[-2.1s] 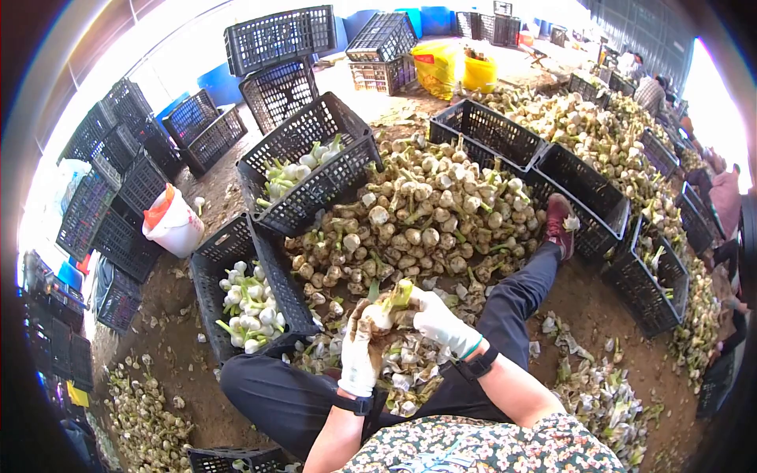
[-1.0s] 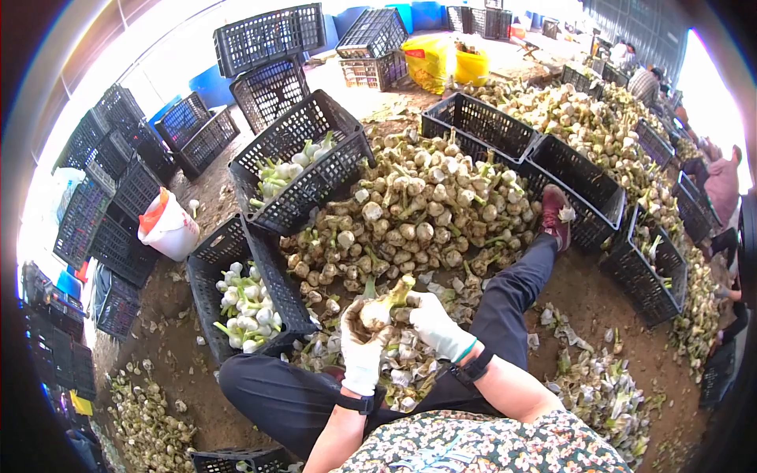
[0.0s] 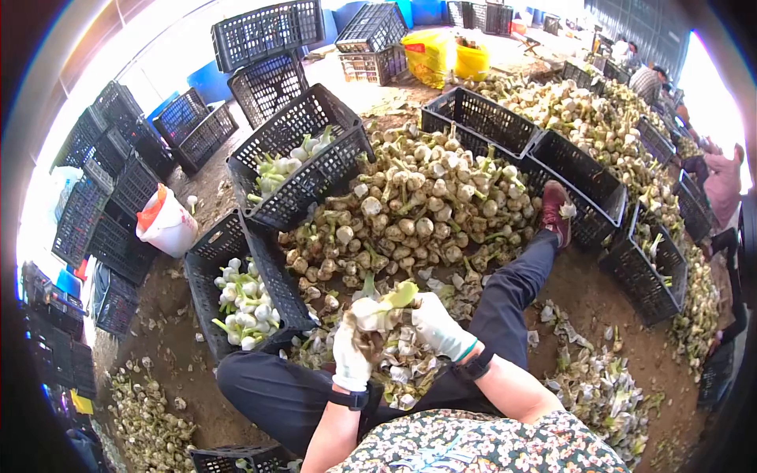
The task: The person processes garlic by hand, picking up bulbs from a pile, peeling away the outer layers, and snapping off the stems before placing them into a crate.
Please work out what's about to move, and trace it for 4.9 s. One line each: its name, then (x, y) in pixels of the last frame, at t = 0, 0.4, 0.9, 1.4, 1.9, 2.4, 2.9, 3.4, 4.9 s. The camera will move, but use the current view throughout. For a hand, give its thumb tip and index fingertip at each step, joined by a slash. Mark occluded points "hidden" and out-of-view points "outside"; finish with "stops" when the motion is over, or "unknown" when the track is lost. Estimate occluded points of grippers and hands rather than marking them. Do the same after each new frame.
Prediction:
garlic bulb with green stem: (370, 313) (367, 320) (367, 329) (376, 335) (362, 311) (353, 309) (231, 269) hidden hidden
left hand: (353, 314)/(366, 305) (391, 330)/(357, 297) (377, 341)/(358, 301) (387, 339)/(370, 302) (357, 312)/(353, 304) (326, 305)/(337, 293) (312, 290)/(325, 280) (366, 300)/(366, 295) (393, 319)/(369, 287)
right hand: (393, 314)/(383, 305) (390, 312)/(383, 310) (412, 311)/(410, 293) (389, 327)/(387, 319) (388, 325)/(388, 315) (427, 319)/(428, 315) (403, 226)/(402, 222) (405, 225)/(407, 222) (385, 305)/(377, 295)

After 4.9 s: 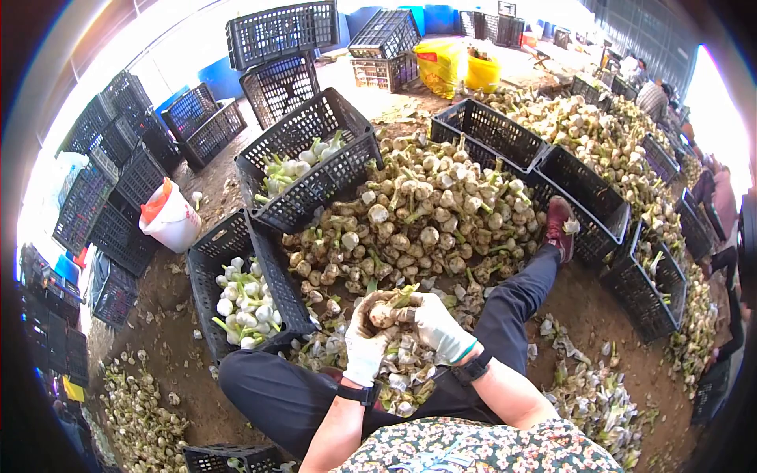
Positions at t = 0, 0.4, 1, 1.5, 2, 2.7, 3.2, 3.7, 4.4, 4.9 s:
garlic bulb with green stem: (383, 313) (388, 313) (379, 317) (377, 322) (382, 331) (375, 312) (380, 316) (367, 307) (242, 280) hidden
left hand: (398, 327)/(376, 295) (400, 329)/(375, 296) (389, 326)/(370, 300) (396, 326)/(376, 302) (394, 342)/(378, 303) (380, 328)/(361, 307) (367, 321)/(366, 311) (353, 308)/(354, 296) (291, 295)/(303, 279) (381, 305)/(358, 283)
right hand: (391, 313)/(384, 303) (403, 317)/(395, 306) (403, 314)/(395, 307) (401, 321)/(398, 316) (423, 316)/(424, 294) (399, 325)/(398, 314) (412, 302)/(416, 291) (382, 304)/(382, 300) (403, 245)/(399, 234) (384, 290)/(385, 277)

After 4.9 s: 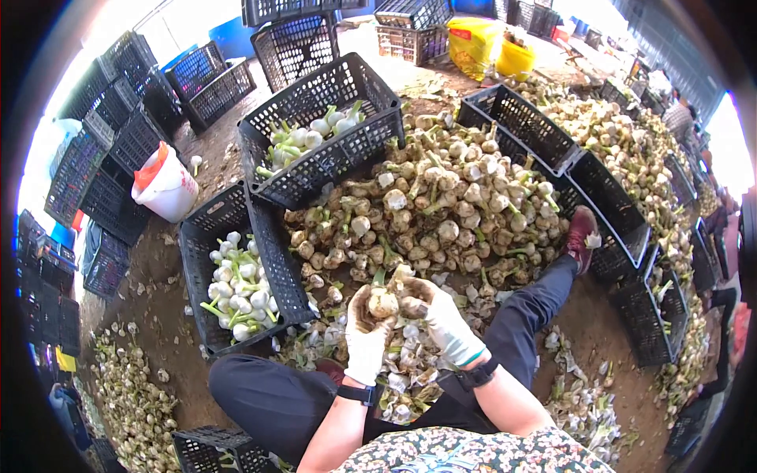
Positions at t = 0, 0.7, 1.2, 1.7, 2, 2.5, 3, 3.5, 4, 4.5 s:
garlic bulb with green stem: (383, 304) (390, 328) (384, 339) (391, 357) (389, 356) (387, 328) (364, 316) (305, 137) hidden hidden
garlic bulb with green stem: hidden hidden hidden hidden hidden hidden hidden hidden (378, 295) (394, 325)
left hand: (395, 316)/(370, 287) (387, 338)/(383, 314) (408, 353)/(380, 312) (404, 372)/(395, 329) (411, 369)/(393, 323) (382, 336)/(369, 316) (334, 313)/(350, 297) (314, 277)/(329, 267) (385, 305)/(367, 281) (403, 343)/(382, 305)
right hand: (402, 302)/(402, 283) (422, 330)/(410, 307) (427, 343)/(408, 331) (444, 310)/(438, 300) (413, 364)/(400, 345) (409, 339)/(406, 332) (438, 342)/(437, 337) (389, 264)/(388, 258) (390, 298)/(390, 287) (412, 323)/(403, 309)

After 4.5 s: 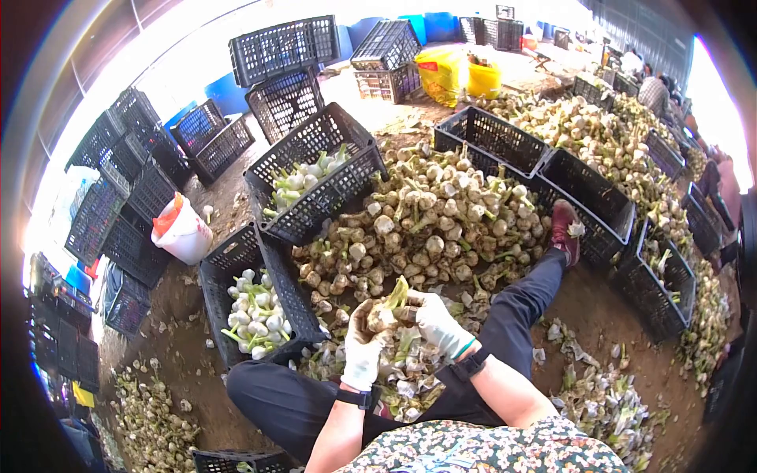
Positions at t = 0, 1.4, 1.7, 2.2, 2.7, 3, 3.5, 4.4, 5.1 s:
garlic bulb with green stem: (382, 317) (385, 328) (377, 329) (379, 342) (380, 331) (375, 342) (341, 323) hidden hidden
garlic bulb with short stem: hidden hidden hidden hidden hidden hidden hidden (382, 297) (381, 321)
left hand: (391, 331)/(371, 302) (393, 331)/(379, 310) (401, 338)/(369, 311) (393, 354)/(370, 309) (391, 344)/(370, 316) (367, 329)/(373, 316) (314, 315)/(328, 305) (388, 300)/(375, 278) (402, 330)/(379, 308)
right hand: (395, 312)/(388, 303) (425, 332)/(403, 316) (417, 335)/(398, 328) (407, 332)/(405, 309) (402, 334)/(403, 326) (407, 328)/(410, 318) (422, 341)/(423, 337) (395, 299)/(389, 287) (402, 317)/(391, 303)

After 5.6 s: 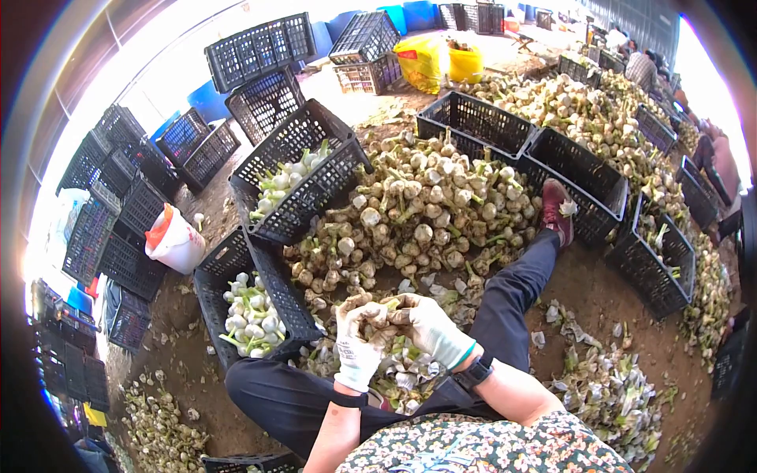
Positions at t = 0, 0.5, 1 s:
left hand: (393, 325)/(374, 307) (374, 314)/(361, 299) (378, 315)/(370, 295)
right hand: (390, 312)/(383, 302) (390, 316)/(385, 304) (393, 323)/(389, 318)

